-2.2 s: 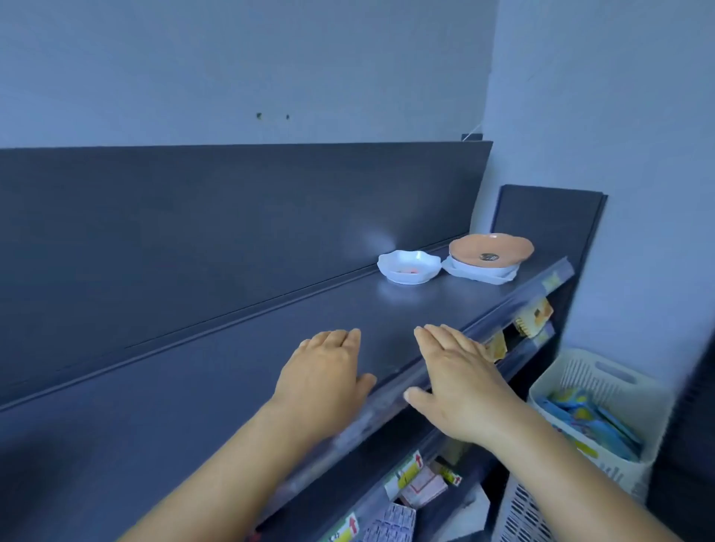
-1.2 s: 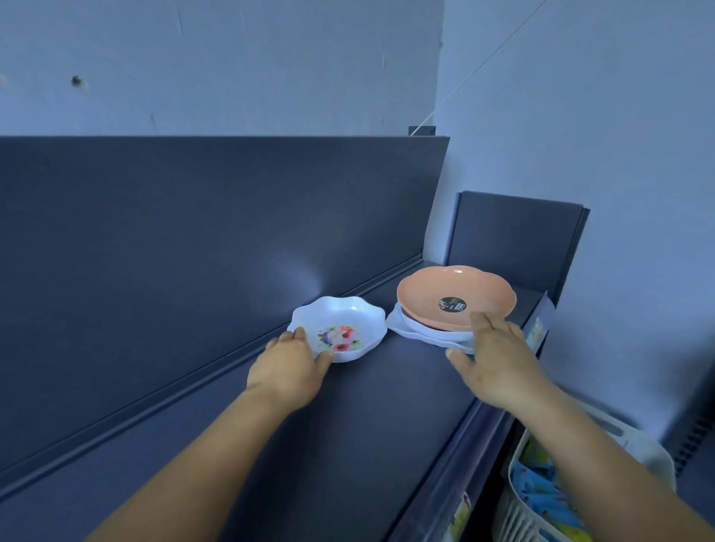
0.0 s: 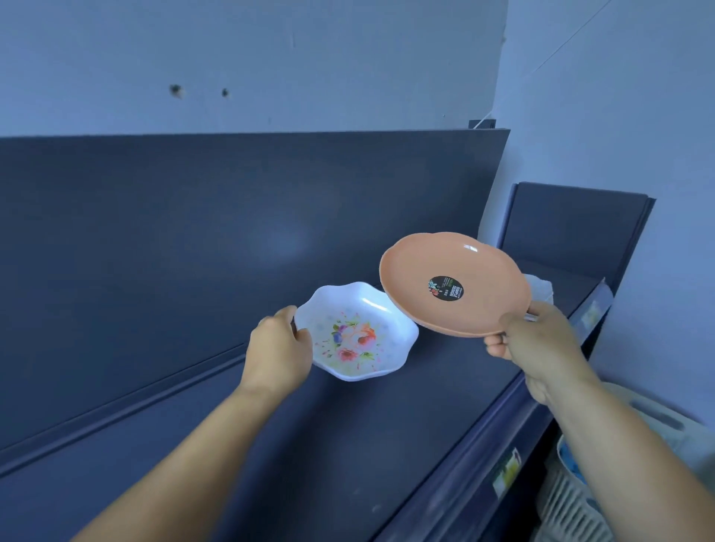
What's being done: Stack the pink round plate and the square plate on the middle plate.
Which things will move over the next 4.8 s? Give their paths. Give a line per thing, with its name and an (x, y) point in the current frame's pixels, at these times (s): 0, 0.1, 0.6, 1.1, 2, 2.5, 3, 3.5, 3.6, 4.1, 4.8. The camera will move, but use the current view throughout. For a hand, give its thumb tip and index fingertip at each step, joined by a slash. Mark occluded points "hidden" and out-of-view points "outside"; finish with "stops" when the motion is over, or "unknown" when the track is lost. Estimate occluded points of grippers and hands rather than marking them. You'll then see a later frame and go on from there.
white scalloped floral plate: (355, 332) (338, 348) (189, 474) hidden hidden hidden hidden hidden hidden hidden hidden
pink round plate: (455, 284) (436, 298) (323, 363) outside hidden hidden hidden hidden hidden hidden hidden
left hand: (292, 330)/(294, 339) (267, 347)/(272, 353) (36, 526)/(66, 515) unknown
right hand: (508, 325)/(498, 311) (495, 342)/(481, 328) (410, 418)/(392, 384) outside unknown

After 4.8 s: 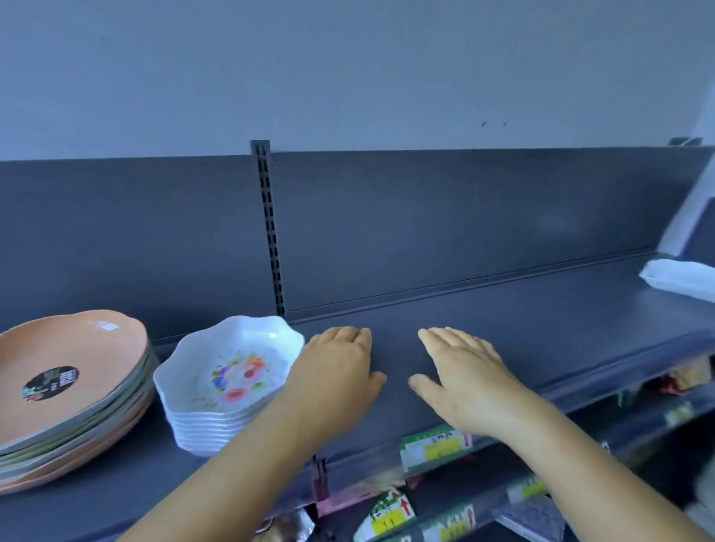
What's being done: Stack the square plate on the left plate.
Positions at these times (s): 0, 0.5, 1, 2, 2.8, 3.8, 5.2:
white scalloped floral plate: (684, 275) (684, 275) (684, 275) (699, 279) (620, 275) (417, 303) (252, 356)
white square floral plate: (679, 288) (679, 288) (679, 288) (709, 292) (652, 288) (458, 280) (319, 290)
left hand: (386, 361)/(371, 324) (589, 356)/(562, 331) (656, 310)/(633, 291) (680, 268)/(659, 273) (579, 263)/(584, 266) (387, 306)/(393, 308) (225, 342)/(215, 375)
right hand: (406, 364)/(417, 315) (622, 366)/(625, 323) (703, 332)/outside outside outside/(700, 287) (538, 286)/(523, 290) (406, 311)/(388, 302)

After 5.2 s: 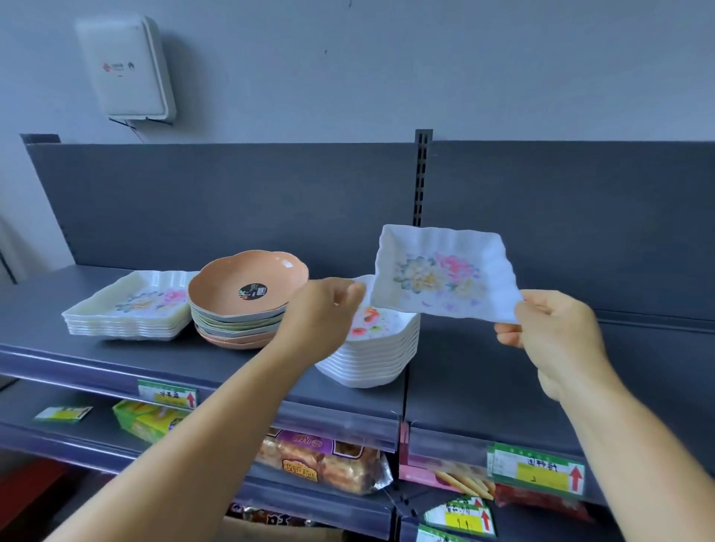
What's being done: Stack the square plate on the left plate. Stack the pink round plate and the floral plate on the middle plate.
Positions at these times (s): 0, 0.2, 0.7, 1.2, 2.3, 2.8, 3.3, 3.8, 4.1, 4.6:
white square floral plate: (444, 274) (400, 263) (232, 250) (104, 272) (125, 290) (77, 283) (55, 272) stops
stack of square floral plates: (132, 305) (132, 305) (132, 305) (132, 305) (87, 301) (47, 293) (34, 283) (51, 282) stops
left hand: (351, 290)/(337, 310) (330, 280)/(318, 307) (143, 277)/(163, 286) (0, 294)/outside (43, 300)/(51, 300) (28, 291)/(18, 290) (4, 278)/outside (7, 271)/(3, 280) (15, 275)/(8, 274) (99, 288)/(105, 261)
right hand: (526, 313)/(507, 298) (477, 296)/(458, 283) (291, 278)/(285, 281) (127, 302)/(133, 300) (135, 313)/(148, 302) (79, 297)/(95, 299) (57, 285)/(64, 284) (54, 279)/(71, 281) (43, 286)/(73, 276) (99, 296)/(131, 263)

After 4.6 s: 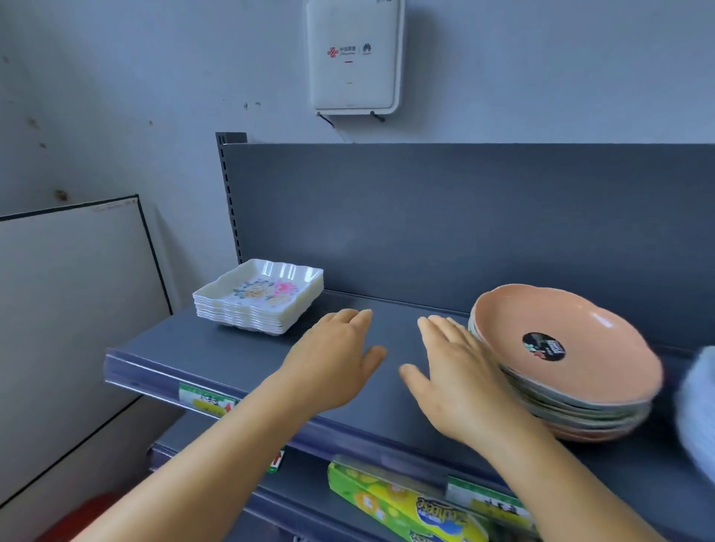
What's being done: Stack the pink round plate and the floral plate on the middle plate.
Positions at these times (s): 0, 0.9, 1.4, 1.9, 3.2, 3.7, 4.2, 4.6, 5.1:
pink round plate: (562, 342) (538, 336) (433, 321) (383, 292) (376, 288) stops
white scalloped floral plate: (703, 391) (703, 391) (703, 391) (703, 391) (703, 391) (703, 391) outside (635, 363) (518, 323)
stack of pastel round plates: (570, 402) (566, 403) (441, 379) (379, 337) (374, 329) stops
stack of white scalloped floral plates: (698, 419) (698, 419) (698, 419) (698, 419) (698, 419) (698, 419) outside (641, 412) (519, 364)
left hand: (388, 338)/(373, 295) (500, 355)/(483, 351) (382, 332)/(378, 329) (335, 297)/(340, 286) (514, 383)/(494, 328) outside outside (671, 393)/(633, 374) (504, 333)/(488, 327)
right hand: (400, 352)/(418, 303) (606, 383)/(649, 359) (485, 345)/(499, 318) (403, 309)/(428, 291) (533, 394)/(554, 335) outside outside outside (606, 347)/(598, 359)

